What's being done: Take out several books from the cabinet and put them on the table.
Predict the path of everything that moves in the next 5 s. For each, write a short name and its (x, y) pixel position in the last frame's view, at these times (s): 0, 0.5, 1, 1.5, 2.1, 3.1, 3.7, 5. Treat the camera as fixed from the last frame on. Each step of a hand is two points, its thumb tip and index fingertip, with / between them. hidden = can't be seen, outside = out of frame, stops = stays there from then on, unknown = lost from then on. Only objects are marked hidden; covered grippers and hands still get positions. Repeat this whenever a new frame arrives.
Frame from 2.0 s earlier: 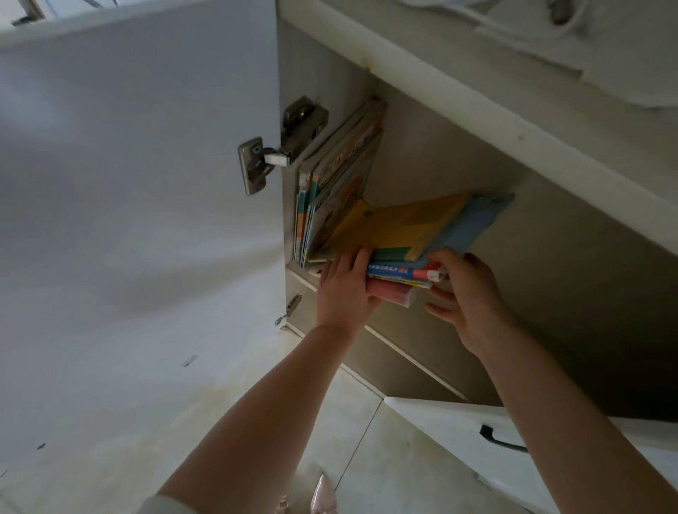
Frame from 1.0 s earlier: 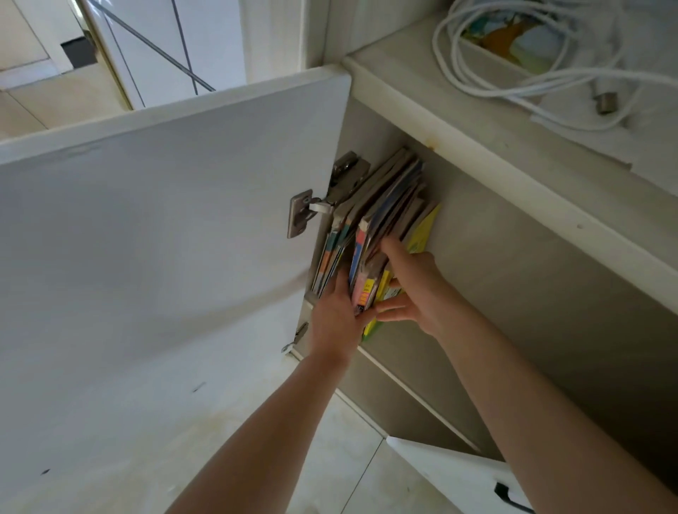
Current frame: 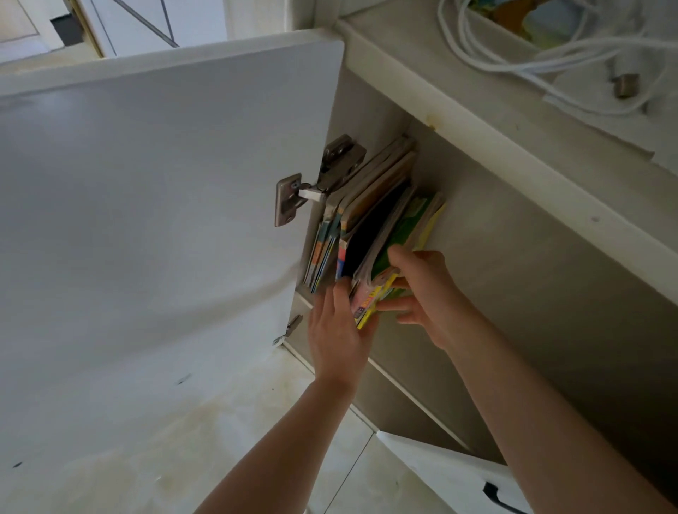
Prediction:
stack of books with yellow-green cover: (394, 254) (378, 275) (379, 309) (345, 355) outside hidden hidden hidden
left hand: (381, 314)/(349, 280) (361, 327)/(341, 304) (339, 355)/(336, 319) (307, 405)/(307, 347) outside unknown
right hand: (384, 252)/(391, 256) (393, 268)/(392, 275) (404, 323)/(408, 286) (382, 372)/(394, 328) outside/(411, 499) unknown

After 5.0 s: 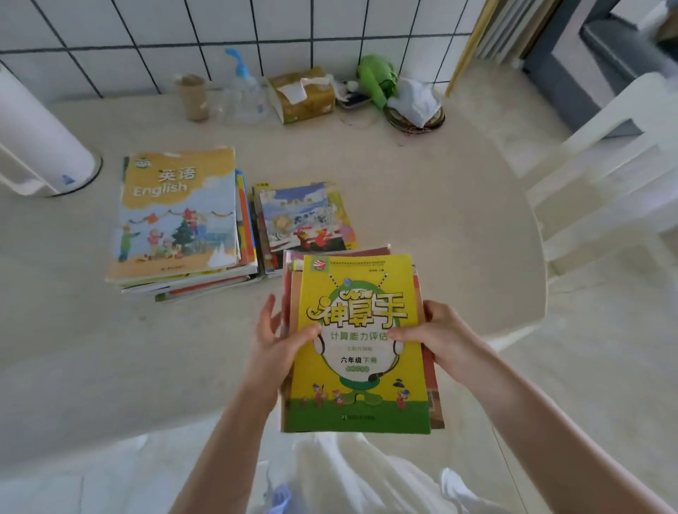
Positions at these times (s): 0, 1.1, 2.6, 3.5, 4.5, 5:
stack of books with yellow-green cover: (358, 341) (343, 290) (327, 188) (304, 208) (299, 211) (299, 211)
left hand: (318, 327)/(274, 294) (317, 317)/(293, 296) (298, 219)/(281, 200) (292, 229)/(264, 202) (345, 267)/(353, 241) (444, 391)/(451, 384)
right hand: (386, 339)/(396, 319) (382, 308)/(381, 262) (354, 197)/(357, 182) (322, 212)/(334, 200) (413, 286)/(422, 271) (486, 472)/(504, 456)

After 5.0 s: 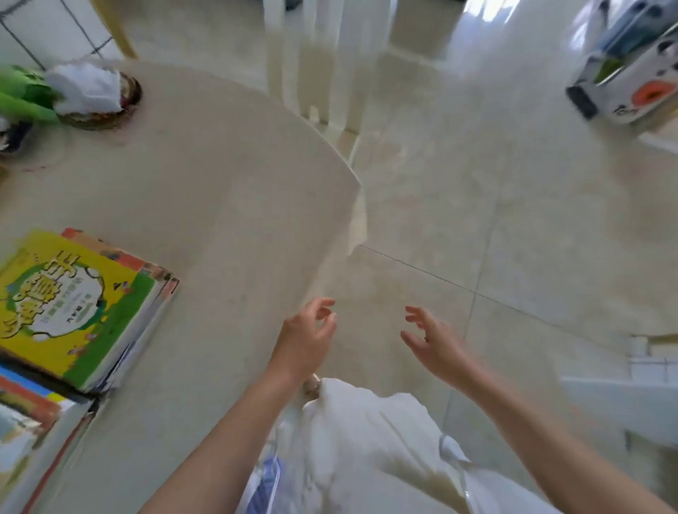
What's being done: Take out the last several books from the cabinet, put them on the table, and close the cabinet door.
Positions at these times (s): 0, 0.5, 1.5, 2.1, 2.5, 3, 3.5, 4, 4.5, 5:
left hand: (332, 315)/(334, 303) (560, 435)/(554, 416) outside outside outside outside outside outside outside outside
right hand: (402, 331)/(405, 307) outside/(624, 497) outside outside outside outside outside outside outside outside

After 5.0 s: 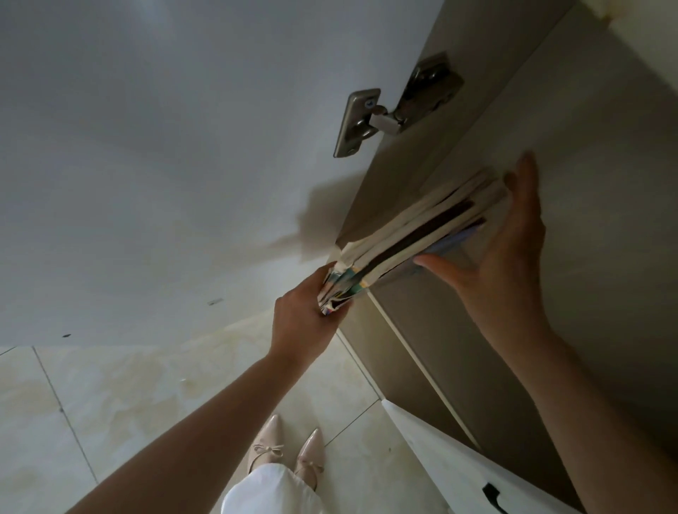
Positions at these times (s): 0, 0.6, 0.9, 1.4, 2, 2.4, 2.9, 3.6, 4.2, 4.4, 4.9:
stack of books with blue-brown cover: (408, 238) (370, 261) (352, 259) (313, 364) hidden hidden hidden hidden hidden hidden hidden
left hand: (349, 297)/(338, 266) (326, 307)/(322, 278) (320, 301)/(306, 266) (272, 397)/(250, 355) outside unknown
right hand: (414, 265)/(509, 164) (393, 286)/(396, 236) (384, 278)/(393, 240) (350, 383)/(367, 337) outside unknown

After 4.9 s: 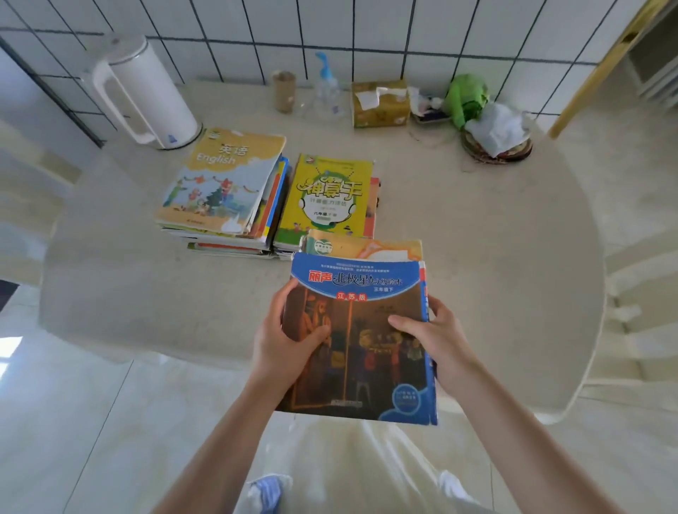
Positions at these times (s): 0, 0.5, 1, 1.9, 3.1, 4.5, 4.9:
stack of books with blue-brown cover: (358, 334) (327, 282) (300, 259) (301, 235) (325, 176) (362, 244) hidden
left hand: (326, 327)/(298, 282) (305, 296)/(268, 243) (280, 282)/(272, 260) (285, 276)/(281, 250) (321, 194)/(306, 163) (469, 428)/(489, 427) outside
right hand: (383, 317)/(404, 299) (364, 288)/(375, 263) (345, 300)/(359, 272) (360, 272)/(359, 246) (352, 196)/(367, 194) outside outside

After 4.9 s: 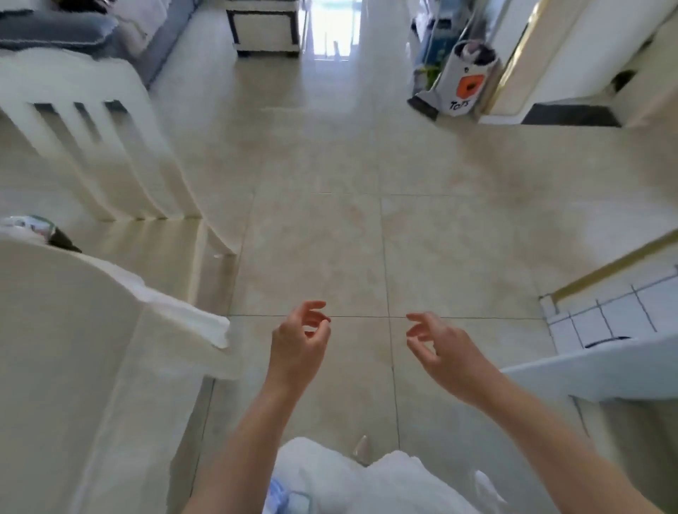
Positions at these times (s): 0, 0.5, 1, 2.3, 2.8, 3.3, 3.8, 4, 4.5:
white cabinet door: (604, 371) (604, 371) (604, 371) outside outside outside outside outside outside
left hand: (324, 322)/(327, 306) (534, 277)/(556, 272) outside outside outside outside outside outside outside
right hand: (407, 338)/(405, 316) (625, 331)/(623, 320) outside outside outside outside outside outside outside

